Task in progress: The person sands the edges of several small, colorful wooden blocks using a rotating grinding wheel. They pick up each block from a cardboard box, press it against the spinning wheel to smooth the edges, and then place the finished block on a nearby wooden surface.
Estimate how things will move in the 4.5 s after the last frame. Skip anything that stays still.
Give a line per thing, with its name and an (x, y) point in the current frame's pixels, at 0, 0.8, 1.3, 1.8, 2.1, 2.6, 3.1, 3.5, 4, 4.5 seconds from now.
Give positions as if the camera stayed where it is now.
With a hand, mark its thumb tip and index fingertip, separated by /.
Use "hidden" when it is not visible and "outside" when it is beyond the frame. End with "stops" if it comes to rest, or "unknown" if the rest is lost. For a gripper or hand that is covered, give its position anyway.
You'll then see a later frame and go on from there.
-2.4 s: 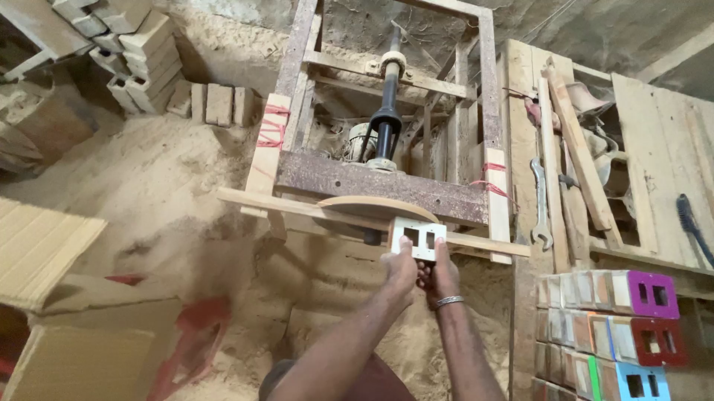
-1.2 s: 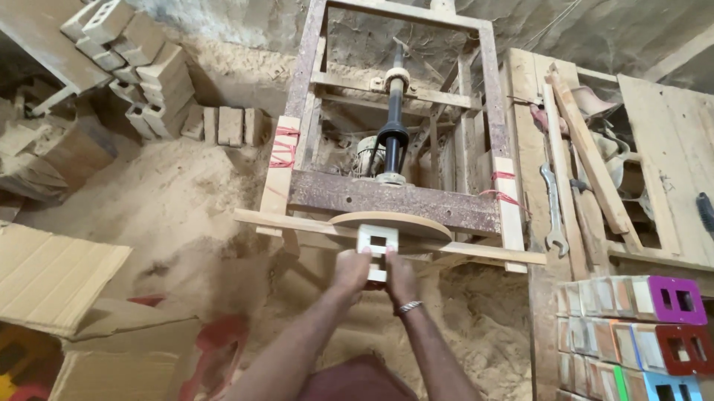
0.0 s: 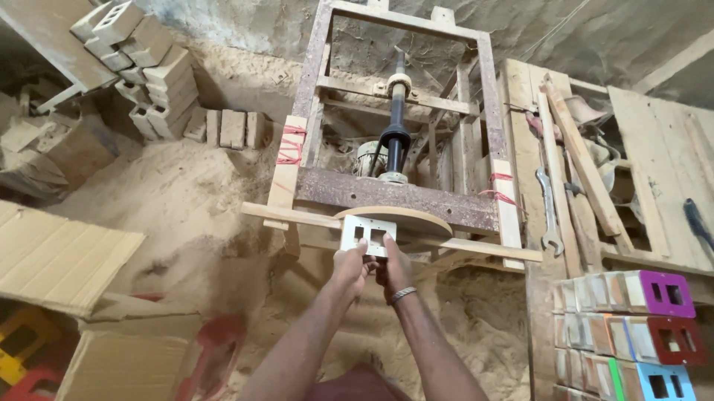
white-faced wooden block with two cutouts: (368, 237) (433, 274) (381, 258) (392, 250) (425, 253) (391, 267) (380, 251) (384, 246) (376, 266) (370, 256)
left hand: (363, 241)/(367, 243) (418, 268)/(385, 259) (376, 261)/(374, 268) (381, 245)/(387, 261) (416, 249)/(411, 261) (375, 266)/(386, 274) (365, 242)/(379, 257) (371, 233)/(383, 247) (372, 248)/(375, 265) (354, 257)/(360, 264)
right hand: (387, 235)/(377, 250) (451, 270)/(444, 279) (397, 255)/(381, 270) (405, 243)/(390, 258) (441, 248)/(430, 268) (412, 265)/(408, 275) (402, 244)/(396, 263) (407, 239)/(397, 253) (395, 262)/(387, 268) (393, 245)/(388, 255)

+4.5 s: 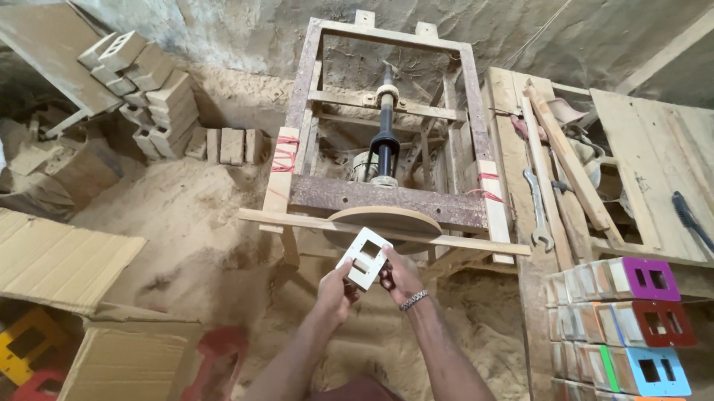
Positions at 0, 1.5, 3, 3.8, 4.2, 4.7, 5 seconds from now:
white-faced wooden block with two cutouts: (364, 258) (372, 290) (370, 243) (372, 243) (365, 247) (365, 245) (388, 271)
left hand: (349, 260)/(355, 267) (363, 275)/(365, 284) (361, 233)/(368, 253) (355, 248)/(374, 260) (347, 239)/(359, 259) (350, 244)/(363, 258) (373, 260)/(374, 277)
right hand: (385, 246)/(381, 256) (392, 277)/(384, 292) (391, 248)/(369, 263) (386, 230)/(379, 244) (384, 240)/(376, 255) (384, 232)/(379, 250) (408, 265)/(390, 282)

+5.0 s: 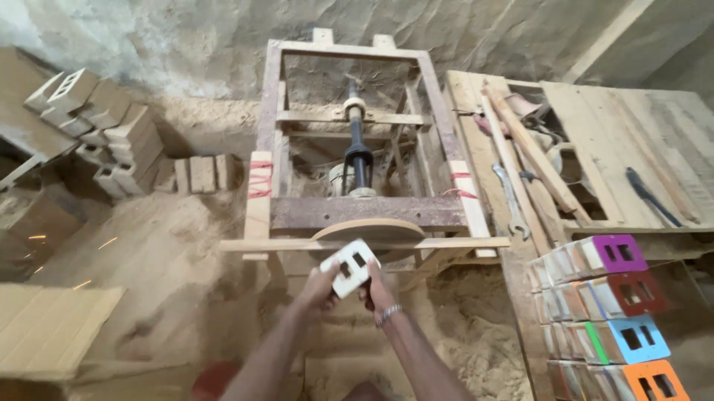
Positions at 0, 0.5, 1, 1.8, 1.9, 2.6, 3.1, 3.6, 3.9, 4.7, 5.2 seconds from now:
white-faced wooden block with two cutouts: (350, 267) (504, 316) (629, 275) hidden hidden hidden hidden (623, 290) stops
dark purple-faced wooden block with a white back: hidden hidden hidden outside outside outside (275, 354) (335, 264) (318, 251) (398, 242) (344, 286)
left hand: (336, 260)/(342, 276) (472, 333)/(460, 328) (440, 340)/(433, 343) outside outside outside (262, 373)/(246, 351) (322, 271)/(333, 273) (307, 257)/(322, 259) (391, 248)/(401, 261) (343, 289)/(340, 294)
right hand: (370, 255)/(358, 275) (470, 348)/(483, 332) (590, 295)/(606, 290) (351, 325)/(349, 298) (348, 327)/(346, 300) (354, 338)/(354, 313) (341, 337)/(322, 348) (362, 260)/(355, 275) (341, 242)/(333, 262) (419, 235)/(411, 254) (358, 278)/(355, 292)

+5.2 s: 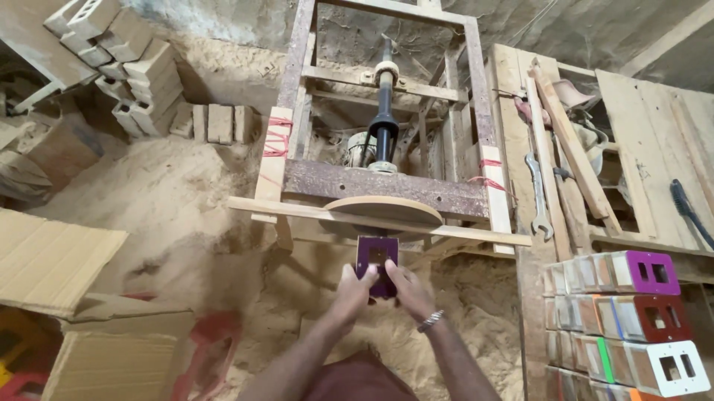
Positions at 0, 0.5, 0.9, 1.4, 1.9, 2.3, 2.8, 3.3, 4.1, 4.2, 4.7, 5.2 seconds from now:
dark purple-faced wooden block with a white back: (377, 265) (372, 242) (428, 244) (380, 271) (361, 231) (389, 238) (440, 263) (372, 256) (406, 242) (418, 244) (409, 280) (372, 238)
left hand: (374, 268)/(368, 272) (361, 239)/(363, 255) (419, 243)/(416, 254) (366, 271)/(371, 273) (357, 237)/(360, 242) (386, 244)/(394, 251) (433, 268)/(437, 283) (366, 256)/(361, 262) (397, 242)/(396, 253) (408, 242)/(406, 252) (394, 273)/(396, 278) (361, 230)/(372, 245)
right hand: (391, 262)/(382, 275) (386, 234)/(372, 256) (445, 239)/(431, 264) (404, 268)/(401, 278) (382, 230)/(372, 248) (412, 234)/(403, 255) (459, 260)/(449, 275) (389, 252)/(374, 266) (424, 241)/(409, 260) (434, 241)/(419, 261) (423, 274)/(420, 279) (396, 230)/(389, 250)

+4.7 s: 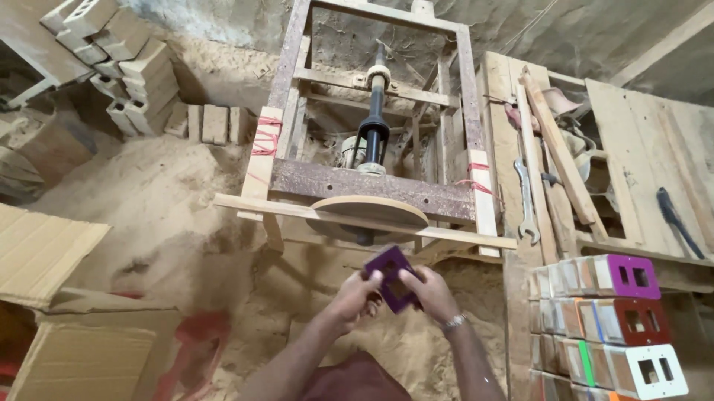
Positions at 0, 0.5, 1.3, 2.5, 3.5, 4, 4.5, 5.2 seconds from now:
dark purple-faced wooden block with a white back: (393, 278) (356, 238) (350, 243) (347, 238) (368, 281) (363, 244) (363, 243) (358, 275)
left hand: (378, 273)/(381, 277) (346, 230)/(358, 245) (342, 222)/(346, 238) (329, 229)/(336, 247) (354, 272)/(347, 275) (352, 240)/(365, 251) (351, 235)/(363, 248) (356, 262)/(351, 261)
right hand: (407, 273)/(405, 278) (380, 229)/(373, 249) (370, 240)/(360, 254) (365, 228)/(359, 244) (390, 269)/(377, 271) (385, 233)/(377, 248) (385, 232)/(378, 250) (379, 252)/(368, 263)

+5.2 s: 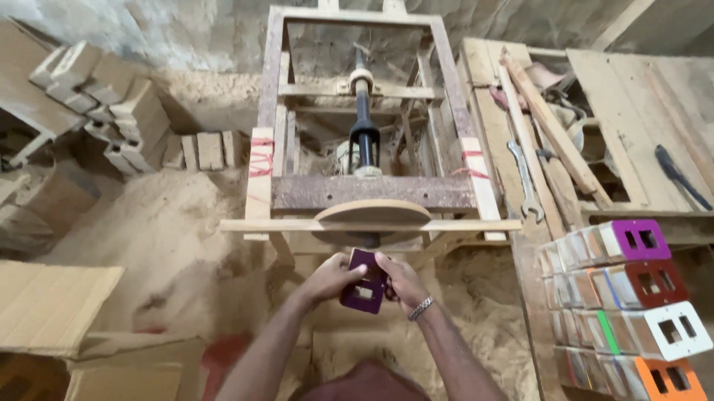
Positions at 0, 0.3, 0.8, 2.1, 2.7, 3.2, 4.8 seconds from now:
dark purple-faced wooden block with a white back: (365, 281) (354, 248) (349, 249) (375, 268) (372, 218) (384, 222) hidden
left hand: (361, 269)/(356, 268) (335, 252)/(346, 259) (334, 245)/(345, 260) (370, 293)/(353, 278) (364, 219)/(375, 241) (382, 224)/(394, 235) (203, 326)/(194, 322)
right hand: (382, 255)/(373, 268) (373, 232)/(368, 241) (367, 235)/(367, 252) (406, 272)/(384, 266) (388, 217)/(378, 224) (402, 221)/(394, 225) (465, 324)/(478, 307)

